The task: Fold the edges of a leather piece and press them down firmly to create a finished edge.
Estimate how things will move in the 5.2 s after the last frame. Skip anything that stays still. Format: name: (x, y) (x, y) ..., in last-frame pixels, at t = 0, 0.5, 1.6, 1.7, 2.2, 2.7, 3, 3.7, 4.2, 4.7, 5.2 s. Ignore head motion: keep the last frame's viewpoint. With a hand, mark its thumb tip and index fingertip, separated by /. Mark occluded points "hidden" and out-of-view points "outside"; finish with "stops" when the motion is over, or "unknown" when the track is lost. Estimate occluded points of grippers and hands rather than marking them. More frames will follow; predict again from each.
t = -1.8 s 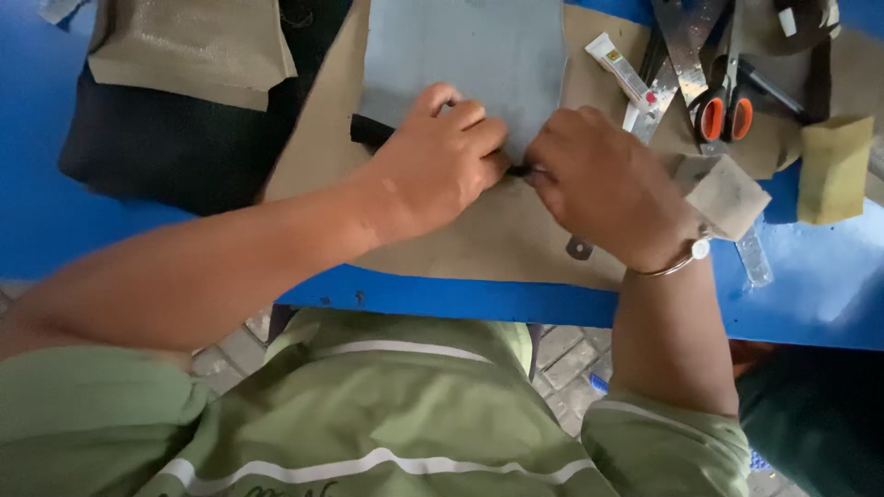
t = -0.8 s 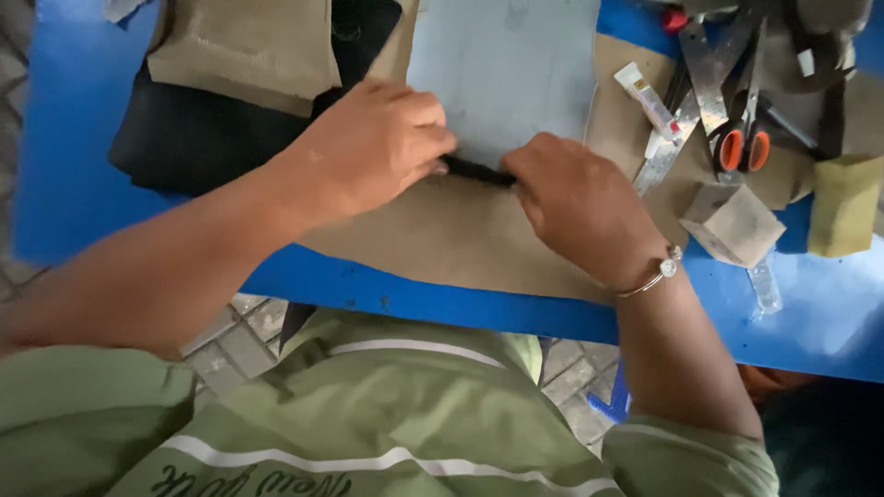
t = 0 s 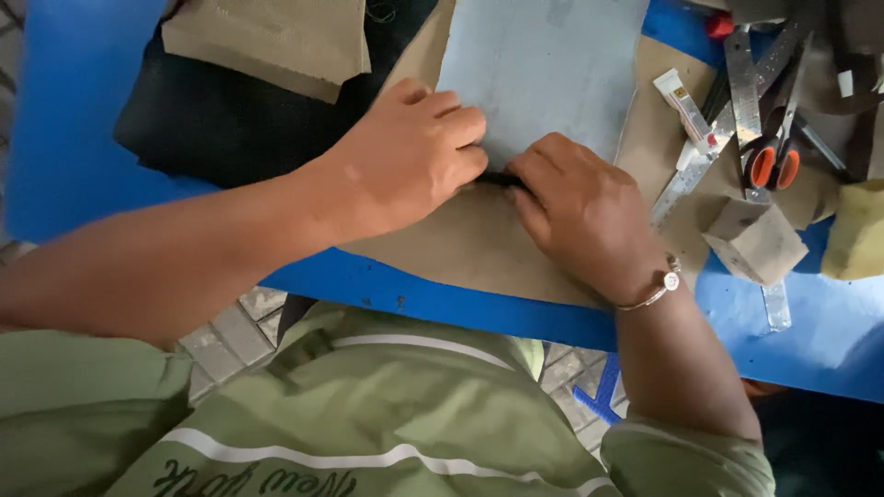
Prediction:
black leather piece with grey backing: (541, 66) (540, 68) (539, 65) (538, 62) (539, 70) (539, 66) (543, 75) (539, 77) (539, 78) (540, 75) (541, 84)
left hand: (459, 154)/(439, 178) (452, 180)/(443, 168) (402, 160)/(422, 182) (399, 162)/(420, 182) (429, 179)/(431, 167) (424, 168)/(412, 172) (424, 151)/(418, 163) (442, 162)/(437, 185) (439, 160)/(451, 176) (457, 161)/(437, 165) (441, 187)/(459, 199)
right hand: (520, 188)/(519, 177) (514, 191)/(506, 174) (515, 184)/(517, 180) (512, 184)/(514, 178) (510, 189)/(513, 177) (514, 187)/(513, 181) (510, 189)/(516, 181) (515, 188)/(525, 186) (517, 188)/(514, 167) (521, 182)/(514, 175) (543, 190)/(506, 178)

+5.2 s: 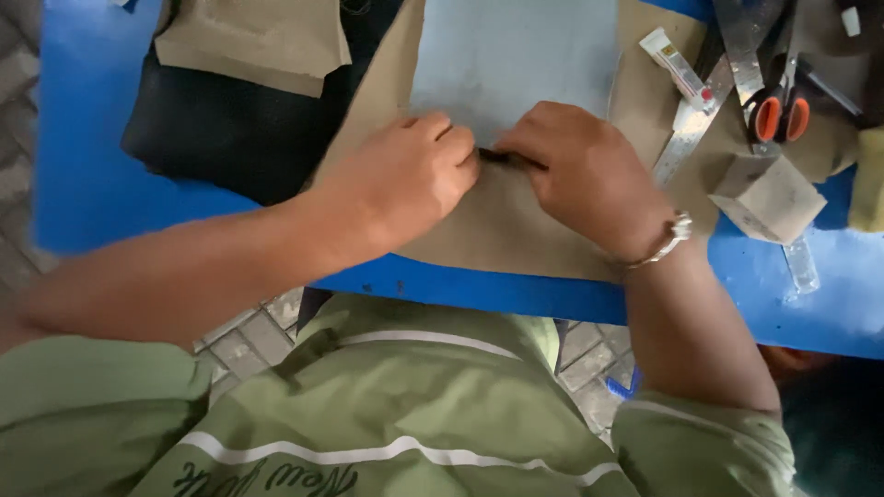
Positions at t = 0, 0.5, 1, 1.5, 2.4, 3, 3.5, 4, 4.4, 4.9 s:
black leather piece with grey backing: (515, 52) (515, 53) (519, 56) (517, 51) (516, 53) (517, 56) (517, 53) (518, 51) (520, 51) (521, 26)
left hand: (429, 168)/(448, 178) (425, 162)/(461, 164) (453, 147)/(490, 143) (444, 139)/(480, 147) (439, 145)/(486, 141) (444, 149)/(471, 151) (406, 146)/(426, 159) (414, 131)/(437, 148) (412, 135)/(435, 153) (452, 130)/(447, 128)
right hand: (529, 159)/(491, 151) (531, 163)/(530, 158) (542, 167)/(539, 157) (550, 167)/(542, 157) (569, 165)/(560, 166) (544, 172)/(552, 165) (550, 158)/(560, 162) (537, 162)/(551, 157) (545, 153)/(551, 158) (539, 153)/(541, 147)

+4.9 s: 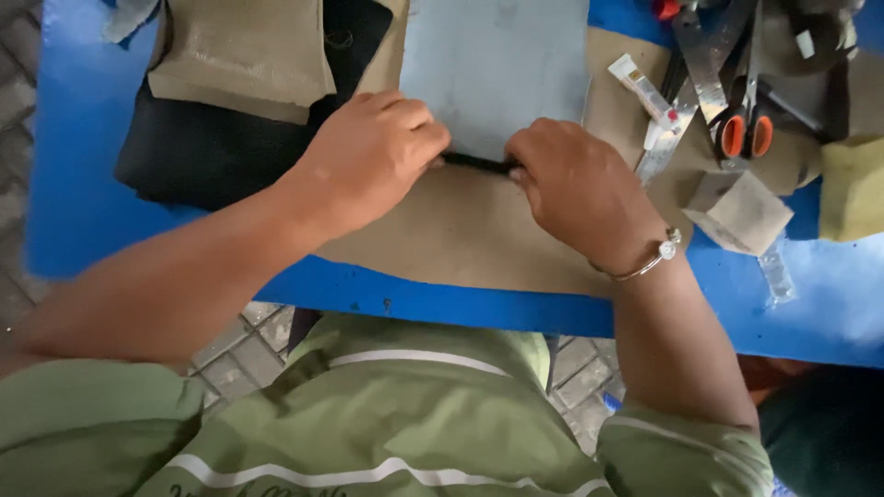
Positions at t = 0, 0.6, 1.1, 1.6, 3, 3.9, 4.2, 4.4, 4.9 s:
left hand: (435, 154)/(430, 152) (429, 165)/(429, 163) (421, 165)/(430, 185) (405, 157)/(423, 168) (401, 144)/(430, 152) (458, 187)/(468, 192) (447, 188)/(472, 185) (453, 179)/(468, 187) (443, 131)/(439, 103)
right hand: (519, 174)/(520, 168) (514, 171)/(524, 170) (515, 174)/(519, 167) (513, 175)/(520, 167) (534, 144)/(525, 149) (543, 161)/(528, 169) (540, 152)/(534, 169) (521, 159)/(526, 164) (518, 158)/(538, 160)

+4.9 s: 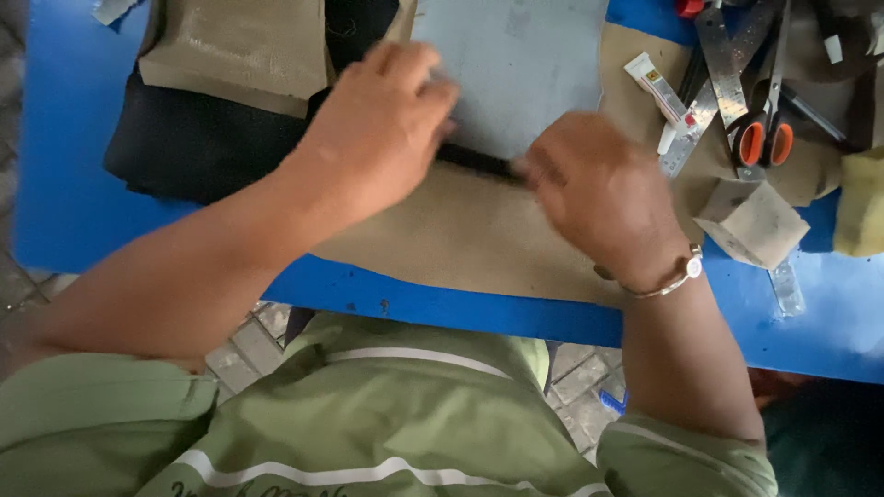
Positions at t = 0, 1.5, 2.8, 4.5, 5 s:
black leather piece with grey backing: (507, 58) (541, 17) (510, 51) (514, 25) outside
left hand: (444, 126)/(441, 97) (465, 69)/outside (426, 141)/(452, 131) (447, 67)/outside unknown
right hand: (522, 159)/(542, 162) (599, 77)/(610, 15) (540, 156)/(532, 149) (542, 74)/(521, 56) outside

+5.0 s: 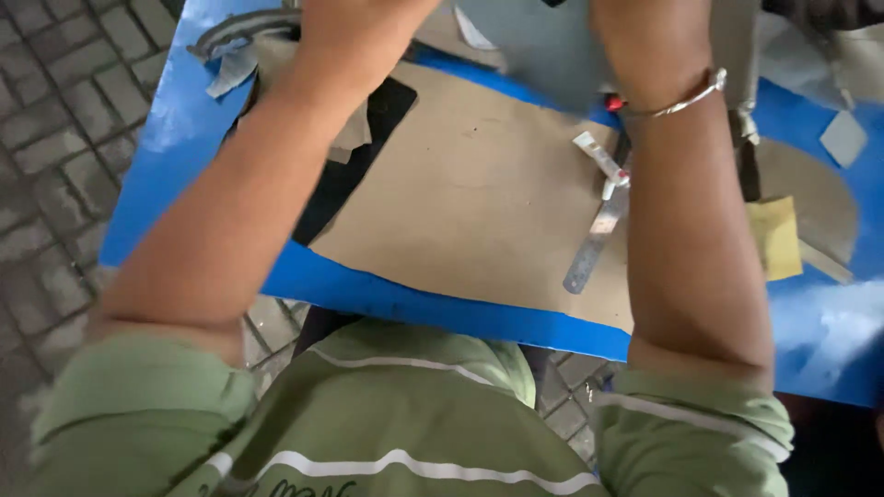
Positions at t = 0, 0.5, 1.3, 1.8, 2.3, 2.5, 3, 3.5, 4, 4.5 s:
black leather piece with grey backing: (546, 41) (486, 79) (491, 97) (489, 99) (490, 99) (490, 100) (491, 110) (495, 102) (486, 101) (485, 116)
right hand: (594, 38)/(587, 10) (591, 51)/(601, 14) (530, 42)/(536, 17) (510, 49)/(538, 13) (506, 62)/(537, 24) (503, 83)/(534, 40) (493, 133)/(517, 91) (476, 183)/(489, 134) (491, 209)/(490, 198) (502, 207)/(499, 214)

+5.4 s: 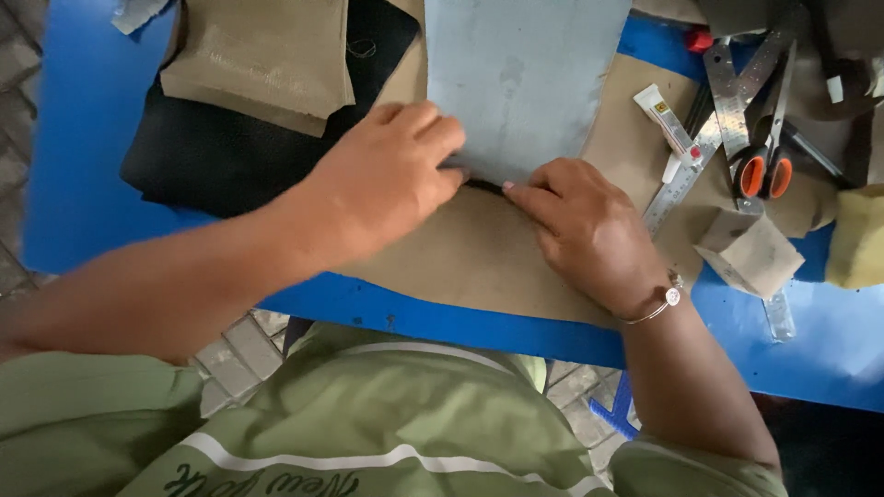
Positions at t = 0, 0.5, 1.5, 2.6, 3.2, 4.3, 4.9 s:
black leather piece with grey backing: (517, 72) (519, 81) (515, 82) (512, 87) (513, 93) (517, 86) (516, 80)
left hand: (441, 183)/(432, 187) (454, 208)/(462, 206) (471, 272)/(468, 221) (485, 273)/(464, 218) (425, 181)/(428, 195) (412, 164)/(430, 180) (408, 168)/(429, 181)
right hand: (529, 201)/(511, 195) (510, 203)/(505, 194) (510, 210)/(508, 207) (519, 198)/(505, 194) (527, 193)/(512, 193) (532, 185)/(529, 197) (540, 183)/(522, 183)

